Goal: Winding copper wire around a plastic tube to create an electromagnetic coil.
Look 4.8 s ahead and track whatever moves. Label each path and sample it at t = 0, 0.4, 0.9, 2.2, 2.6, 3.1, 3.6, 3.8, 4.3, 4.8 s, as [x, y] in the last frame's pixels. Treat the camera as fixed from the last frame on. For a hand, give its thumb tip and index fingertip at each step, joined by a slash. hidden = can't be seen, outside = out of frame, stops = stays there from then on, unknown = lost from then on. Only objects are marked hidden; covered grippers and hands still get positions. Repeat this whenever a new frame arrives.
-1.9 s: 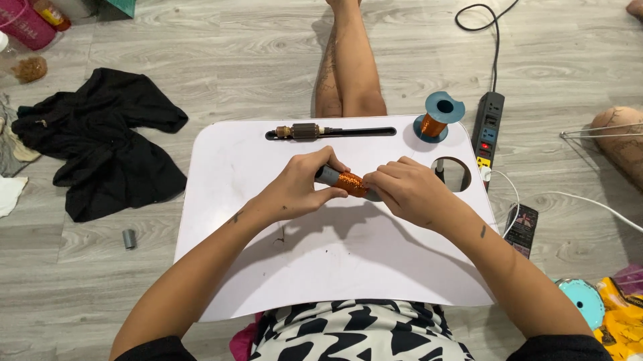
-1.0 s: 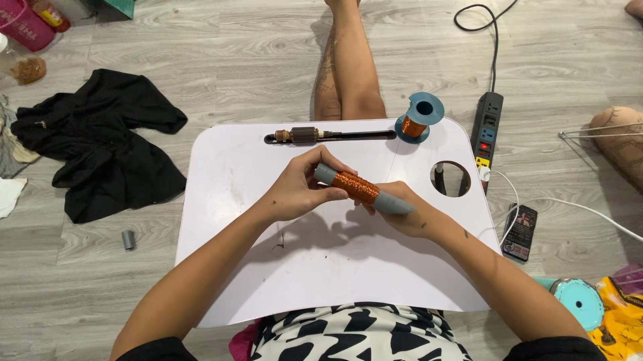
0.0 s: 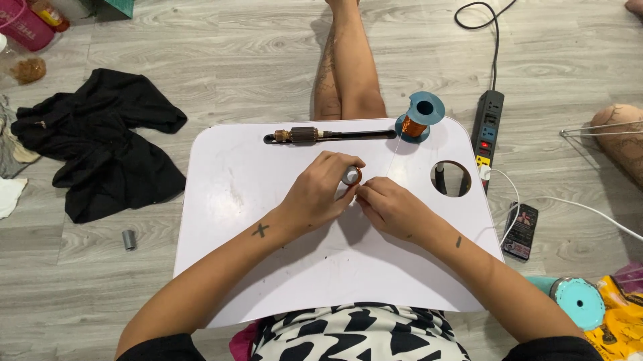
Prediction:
gray plastic tube with copper coil: [352, 176] [350, 177] [348, 182] [356, 199] [357, 212] [364, 245] [361, 198] [356, 184] [348, 157] [351, 170]
blue spool of copper wire: [418, 118] [418, 118] [418, 118] [418, 118] [418, 118] [400, 129] [420, 140] stops
left hand: [355, 183]/[362, 161] [353, 184]/[363, 162] [349, 192]/[363, 171] [353, 205]/[364, 184] [353, 215]/[361, 193] [358, 242]/[370, 223] [353, 198]/[352, 175] [346, 187]/[338, 164] [356, 166]/[332, 147] [355, 175]/[343, 156]
right hand: [361, 200]/[355, 191] [359, 197]/[358, 191] [368, 189]/[367, 185] [372, 190]/[367, 187] [374, 204]/[365, 187] [391, 134]/[386, 111] [411, 170]/[377, 149] [390, 174]/[370, 182] [351, 195]/[350, 193] [376, 162]/[369, 163]

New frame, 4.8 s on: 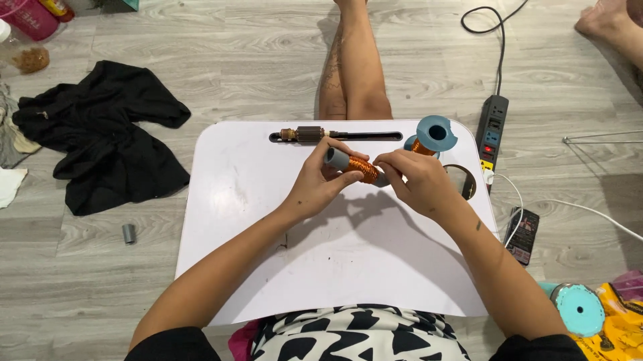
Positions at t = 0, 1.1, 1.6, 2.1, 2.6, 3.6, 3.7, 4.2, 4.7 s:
gray plastic tube with copper coil: [359, 168] [346, 178] [349, 183] [344, 177] [342, 144] [338, 133] [336, 133] [336, 136] [298, 150]
blue spool of copper wire: [428, 141] [428, 141] [428, 141] [428, 141] [428, 141] [428, 141] [428, 141] [405, 123] [425, 125]
left hand: [363, 173]/[351, 154] [350, 176]/[343, 146] [339, 160]/[348, 148] [355, 185]/[355, 158] [354, 154]/[353, 121] [341, 138]/[338, 112] [341, 140]/[337, 111] [346, 146]/[342, 116] [311, 159]/[307, 129]
right hand: [383, 162]/[376, 162] [367, 186]/[365, 185] [367, 184]/[365, 176] [362, 187]/[360, 180] [359, 156]/[359, 152] [365, 154]/[356, 145] [376, 146]/[363, 145] [408, 111]/[411, 129] [418, 104]/[440, 129]

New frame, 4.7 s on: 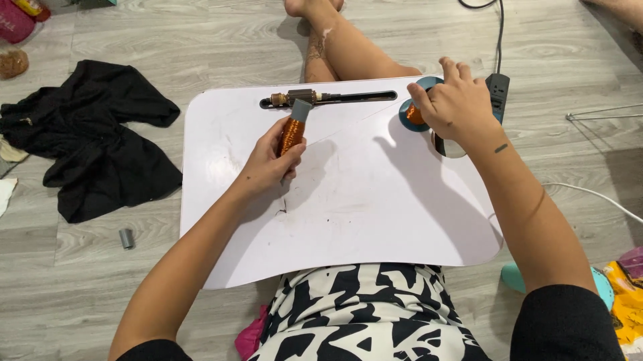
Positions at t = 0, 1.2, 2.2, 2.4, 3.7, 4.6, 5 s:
gray plastic tube with copper coil: [291, 138] [273, 144] [348, 189] [340, 168] [342, 172] [345, 171] [349, 182]
blue spool of copper wire: [422, 105] [446, 96] stops
left hand: [305, 147]/[299, 117] [285, 165]/[291, 130] [335, 188]/[342, 163] [327, 163]/[332, 150] [332, 172]/[327, 155] [317, 171]/[328, 149] [325, 177]/[334, 157]
right hand: [414, 85]/[438, 111] [394, 114]/[392, 97] [358, 143]/[357, 139] [350, 152]/[349, 148] [346, 165]/[347, 161] [349, 165]/[343, 156] [352, 156]/[349, 155]

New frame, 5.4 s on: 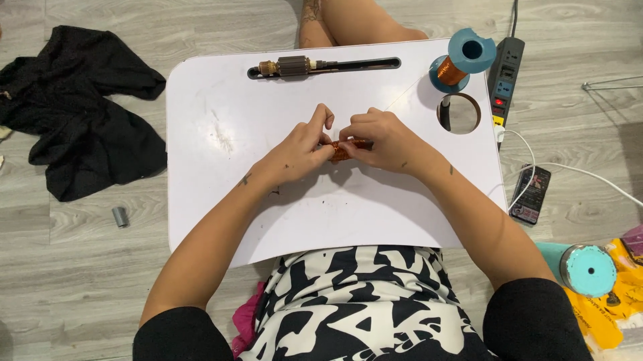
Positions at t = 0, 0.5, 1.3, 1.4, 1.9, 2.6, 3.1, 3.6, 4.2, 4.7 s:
gray plastic tube with copper coil: [342, 150] [337, 136] [335, 116] [334, 116] [332, 115] [328, 116] [333, 128] [346, 115] [327, 96] [328, 117]
left hand: [324, 150]/[327, 131] [319, 138]/[324, 117] [317, 121]/[320, 109] [318, 122]/[320, 109] [320, 111]/[325, 109] [314, 97]/[331, 118] [319, 113]/[337, 107] [352, 136]/[348, 88] [326, 113]/[322, 82] [320, 135]/[321, 108]
right hand: [346, 144]/[341, 139] [344, 136]/[339, 132] [340, 131]/[341, 126] [341, 131]/[340, 125] [341, 129]/[336, 125] [346, 124]/[333, 124] [336, 124]/[325, 116] [340, 130]/[341, 104] [348, 119]/[344, 110] [341, 121]/[339, 118]

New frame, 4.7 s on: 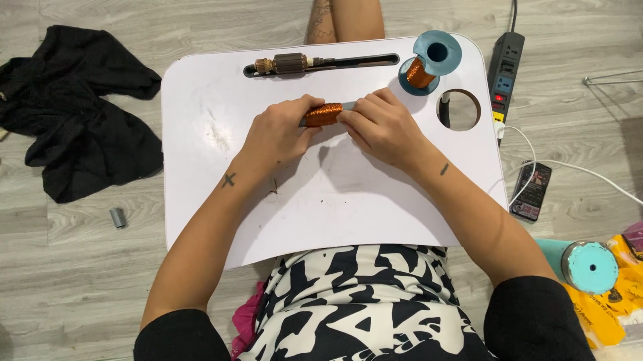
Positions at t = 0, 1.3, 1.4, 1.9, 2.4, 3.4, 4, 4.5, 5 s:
gray plastic tube with copper coil: [327, 114] [341, 127] [337, 114] [324, 106] [334, 129] [344, 138] [349, 143] [327, 101] [332, 115]
left hand: [319, 132]/[320, 106] [332, 130]/[339, 111] [331, 122]/[333, 99] [316, 123]/[318, 93] [322, 142]/[330, 118] [331, 131]/[345, 128] [337, 137]/[351, 132] [326, 115]/[319, 85] [328, 130]/[327, 100]
right hand: [340, 118]/[338, 115] [358, 120]/[345, 111] [359, 118]/[354, 113] [342, 125]/[341, 121] [348, 118]/[343, 117] [358, 116]/[349, 115] [359, 112]/[350, 115] [348, 119]/[346, 118] [349, 117]/[348, 119]

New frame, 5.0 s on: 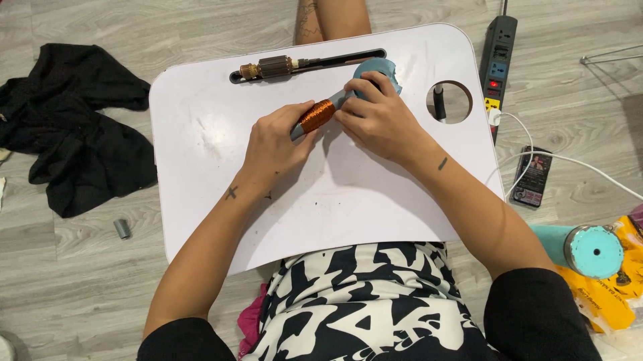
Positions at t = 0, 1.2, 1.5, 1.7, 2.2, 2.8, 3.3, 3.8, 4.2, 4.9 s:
gray plastic tube with copper coil: [320, 114] [316, 111] [315, 109] [314, 112] [312, 111] [317, 106] [316, 104] [310, 107] [280, 93] [161, 79]
blue spool of copper wire: [374, 84] [374, 84] [374, 84] [374, 84] [374, 84] [374, 84] [374, 84] [361, 96] [370, 99] [424, 64]
left hand: [317, 129]/[313, 100] [324, 118]/[318, 91] [314, 113]/[323, 93] [303, 106]/[317, 78] [310, 111]/[322, 90] [316, 113]/[324, 97] [317, 118]/[321, 91] [322, 121]/[323, 97] [294, 103]/[294, 77] [176, 100]/[180, 61]
right hand: [337, 115]/[337, 117] [335, 115]/[333, 114] [332, 121]/[334, 120] [331, 124]/[333, 121] [332, 122]/[330, 119] [333, 123]/[335, 118] [330, 125]/[332, 122] [353, 102]/[368, 112] [356, 87]/[389, 105] [432, 30]/[446, 59]

